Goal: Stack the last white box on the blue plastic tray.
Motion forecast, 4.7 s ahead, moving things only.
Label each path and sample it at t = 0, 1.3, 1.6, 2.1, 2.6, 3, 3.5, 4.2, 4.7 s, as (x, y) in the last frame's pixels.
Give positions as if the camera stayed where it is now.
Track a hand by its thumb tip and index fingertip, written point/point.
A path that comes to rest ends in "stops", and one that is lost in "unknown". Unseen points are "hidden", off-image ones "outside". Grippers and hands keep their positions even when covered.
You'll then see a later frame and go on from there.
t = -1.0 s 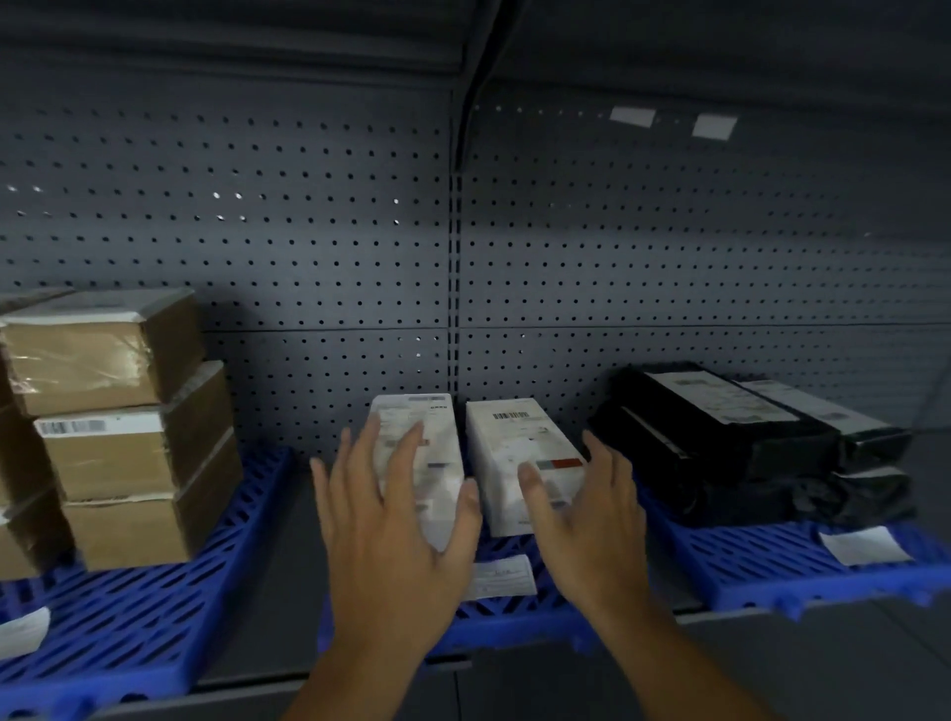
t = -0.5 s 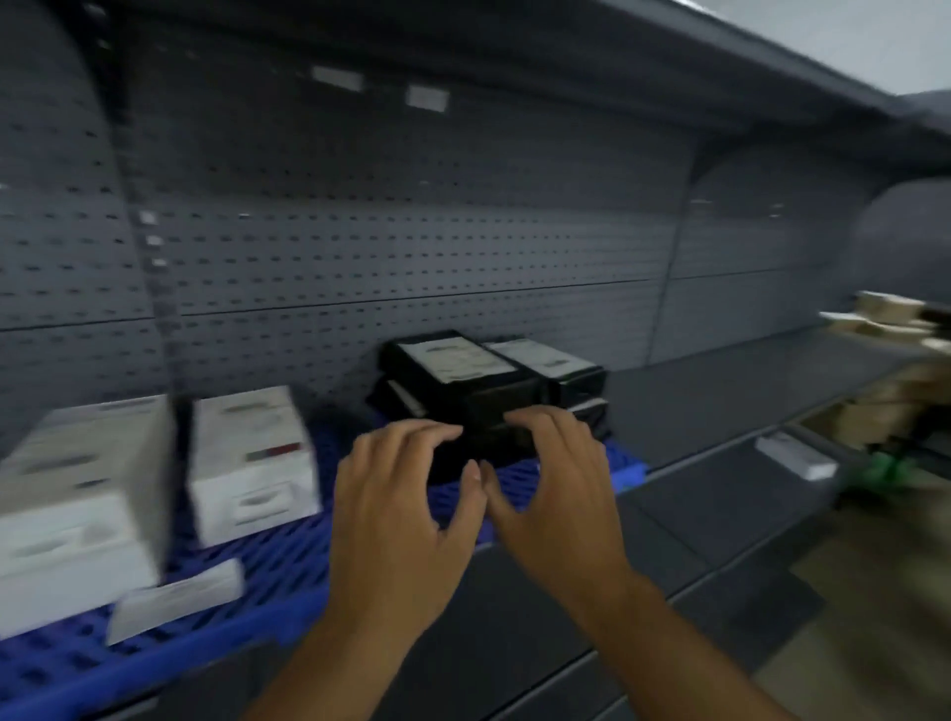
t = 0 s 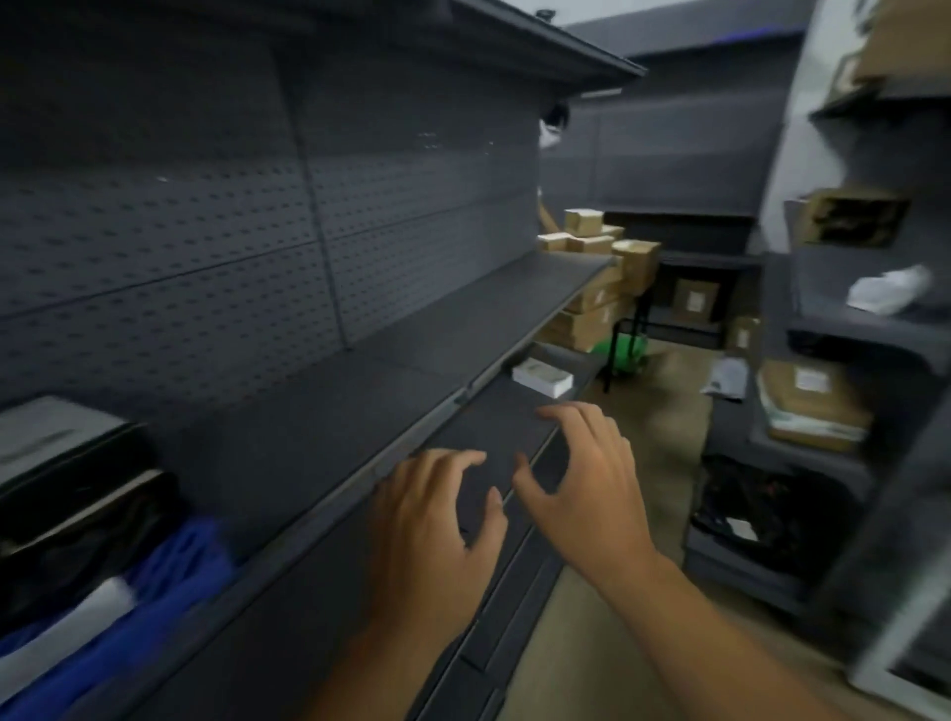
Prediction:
white box with barcode label: (542, 378) (542, 378) (542, 378) (544, 376) (544, 379) (540, 456) outside hidden hidden
left hand: (505, 486)/(495, 454) (564, 352)/(550, 350) (552, 374)/(539, 375) (548, 370)/(534, 382) (555, 378)/(541, 395) (582, 483)/(575, 494) outside unknown
right hand: (528, 454)/(545, 418) (581, 357)/(585, 353) (557, 372)/(569, 364) (550, 377)/(553, 369) (552, 370)/(556, 371) (552, 439)/(555, 441) (507, 662)/(505, 662) unknown

